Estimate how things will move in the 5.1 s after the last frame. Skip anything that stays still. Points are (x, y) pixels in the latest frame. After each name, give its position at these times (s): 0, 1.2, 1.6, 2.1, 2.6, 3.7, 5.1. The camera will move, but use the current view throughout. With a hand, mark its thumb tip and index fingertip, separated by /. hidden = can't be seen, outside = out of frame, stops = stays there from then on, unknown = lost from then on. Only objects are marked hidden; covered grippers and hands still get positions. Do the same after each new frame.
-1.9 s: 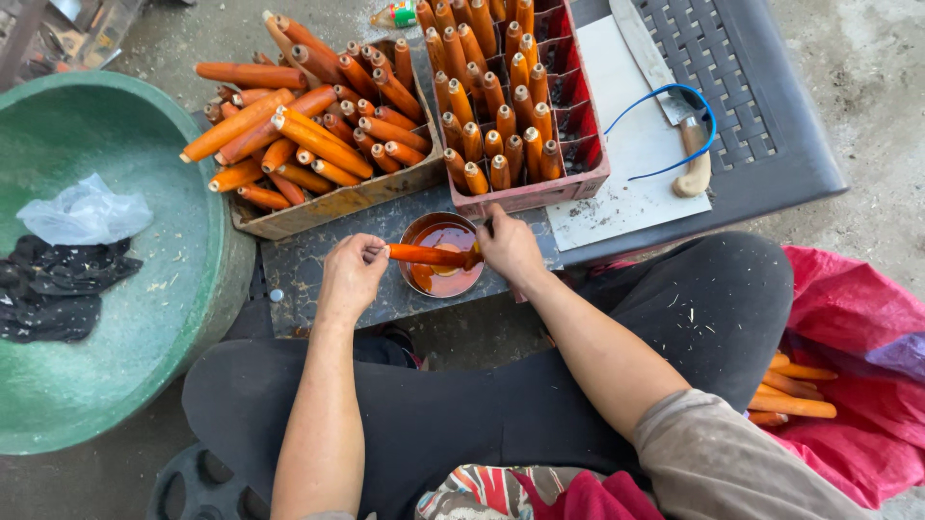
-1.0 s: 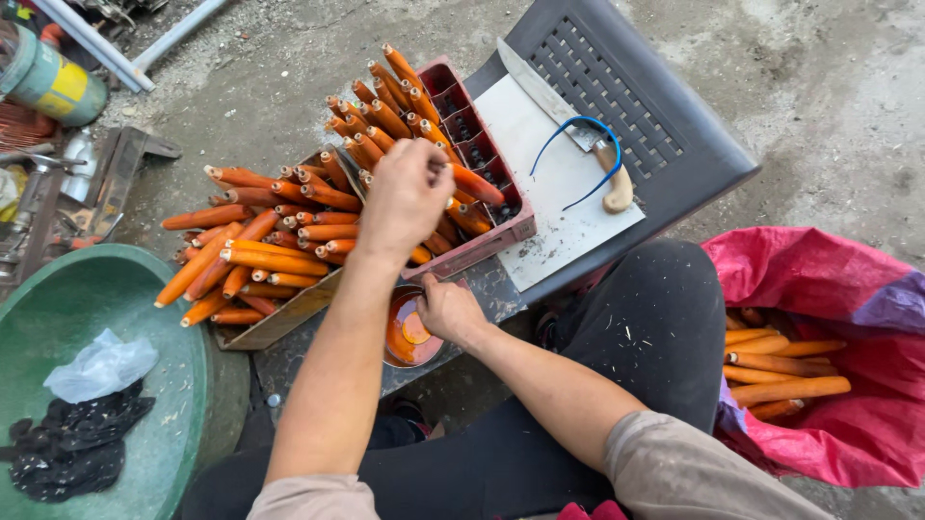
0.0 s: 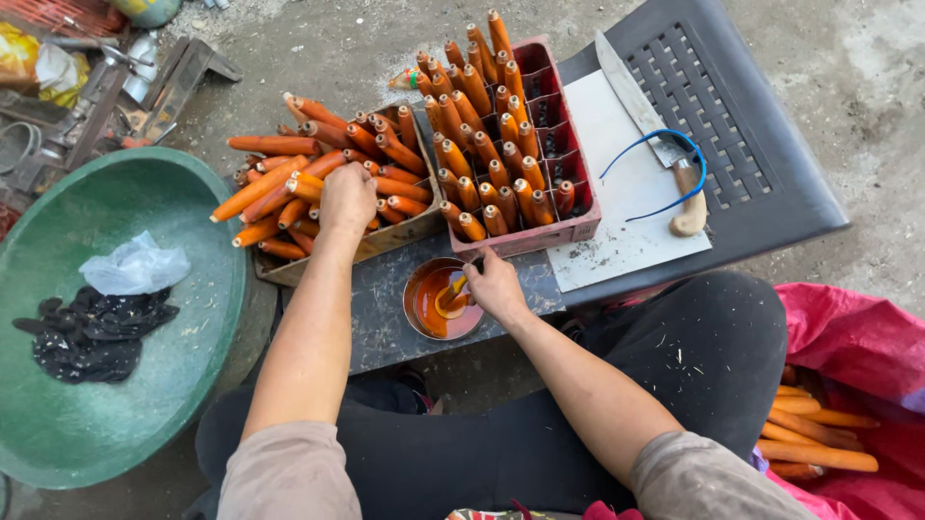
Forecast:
yellow paintbrush: (457, 287) (427, 278) (422, 284) (421, 285) (454, 294) (415, 278) hidden
orange wooden handle: (400, 188) (414, 290) (415, 300) (415, 299) (409, 299) stops
left hand: (374, 178)/(367, 178) (370, 297)/(370, 298) (370, 298)/(370, 300) (369, 298)/(368, 301) (361, 298)/(360, 298) (362, 302)/(356, 283) (362, 301)/(360, 301)
right hand: (467, 267)/(473, 256) (456, 258)/(459, 263) (449, 264)/(451, 268) (448, 265)/(451, 268) (455, 272)/(465, 263) (444, 261)/(446, 263) (444, 287)/(452, 275)

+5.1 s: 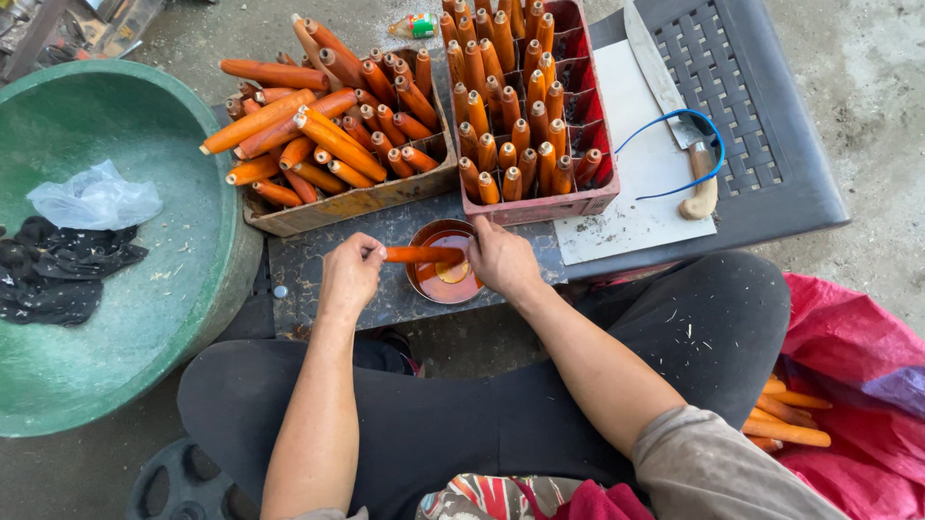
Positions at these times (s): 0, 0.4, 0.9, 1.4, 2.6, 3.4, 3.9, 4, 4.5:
orange wooden handle: (423, 254) (420, 255) (423, 262) (423, 261) (420, 260) (424, 257) (405, 235) (411, 202) (618, 107)
left hand: (382, 247)/(379, 248) (386, 251)/(383, 249) (386, 249)/(377, 244) (385, 248)/(377, 249) (384, 247)/(378, 240) (388, 244)/(381, 244) (385, 218)/(375, 210) (386, 185)/(376, 174) (631, 74)/(624, 66)
right hand: (470, 241)/(478, 229) (469, 225)/(476, 227) (476, 213)/(478, 220) (478, 216)/(479, 219) (466, 223)/(473, 225) (477, 220)/(481, 222) (476, 232)/(485, 221) stops

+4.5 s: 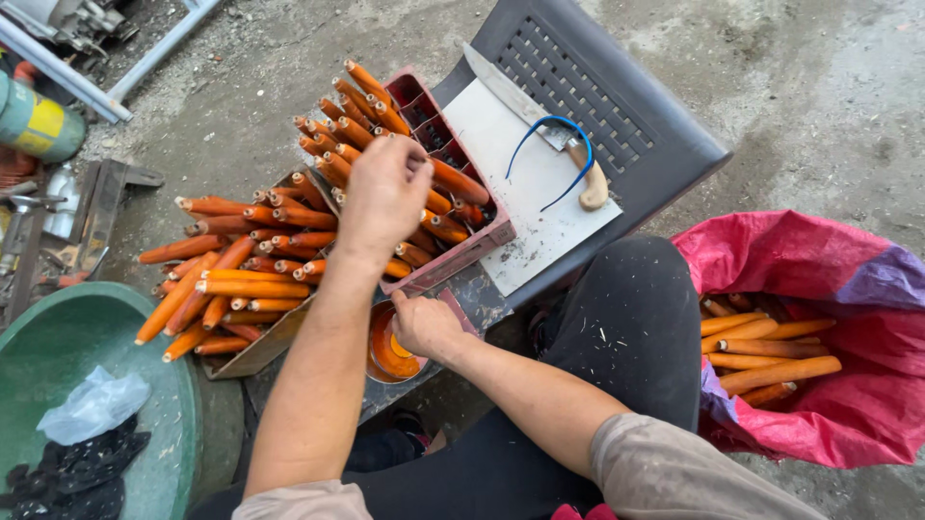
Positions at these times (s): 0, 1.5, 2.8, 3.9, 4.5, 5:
yellow paintbrush: hidden (391, 336) (380, 333) (352, 336) stops
orange wooden handle: (452, 179) (483, 222) stops
orange wooden handle: (326, 269) (326, 269) (331, 359) (359, 343) stops
left hand: (427, 164)/(420, 159) (280, 261)/(279, 265) (282, 369)/(277, 370) (310, 368)/(308, 367) stops
right hand: (398, 319)/(402, 304) (389, 313)/(399, 299) (381, 319)/(389, 307) (372, 310)/(378, 312) (374, 309)/(381, 312) (380, 318)/(388, 307)

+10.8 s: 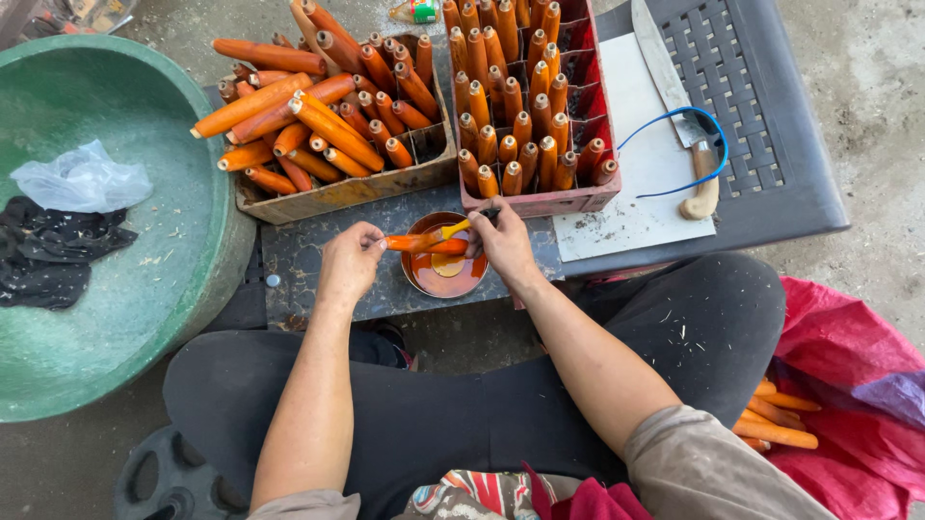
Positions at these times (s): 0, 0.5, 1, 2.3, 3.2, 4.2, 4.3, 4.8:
yellow paintbrush: (451, 230) (446, 228) (441, 226) hidden hidden (473, 241) stops
orange wooden handle: (426, 244) (427, 246) (430, 249) (527, 96) (594, 148) stops
orange wooden handle: (399, 153) (399, 153) (399, 153) (399, 153) (399, 153) (409, 151) (411, 148) (404, 127)
left hand: (384, 243)/(380, 238) (384, 244)/(380, 237) (387, 247)/(382, 239) (512, 67)/(506, 52) (509, 94)/(507, 78) (395, 139)/(397, 123) (397, 138)/(397, 119) (397, 88)/(383, 88)
right hand: (473, 213)/(476, 218) (473, 223)/(482, 215) (471, 207)/(474, 214) (481, 231)/(489, 222) (475, 229)/(483, 212) (479, 219)/(490, 215) stops

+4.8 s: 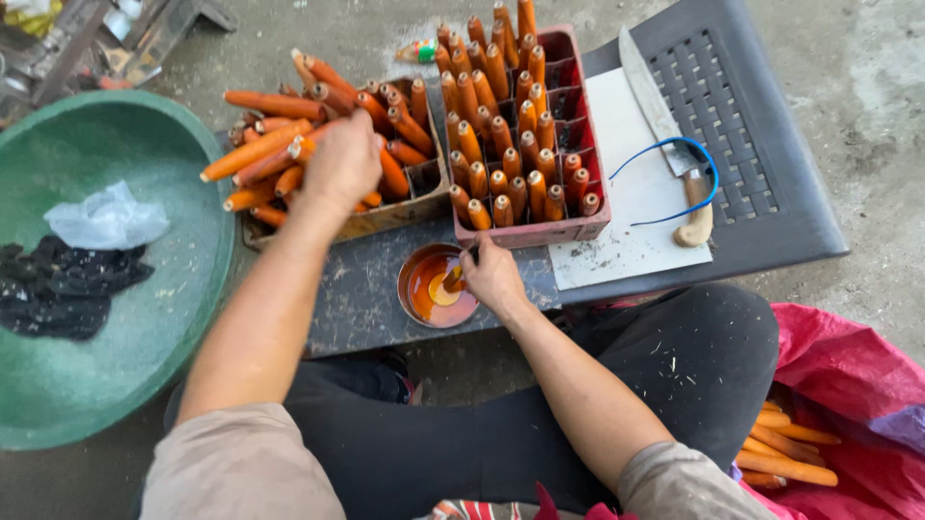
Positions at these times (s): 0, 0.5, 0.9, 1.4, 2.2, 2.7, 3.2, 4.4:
yellow paintbrush: (457, 272) (447, 271) (447, 261) (415, 261) (431, 262) (425, 259) (419, 255) (455, 273)
orange wooden handle: (389, 170) (386, 270) (407, 272) (411, 274) stops
left hand: (378, 137)/(366, 137) (350, 257)/(341, 262) (366, 270)/(365, 276) (369, 272)/(366, 271) (366, 277)/(360, 263) (369, 276)/(365, 273) stops
right hand: (464, 253)/(475, 247) (460, 251)/(469, 249) (454, 246)/(466, 245) (449, 243)/(451, 247) (453, 242)/(457, 247) (445, 258)/(455, 253) (450, 236)/(453, 241) (459, 251)/(469, 245)

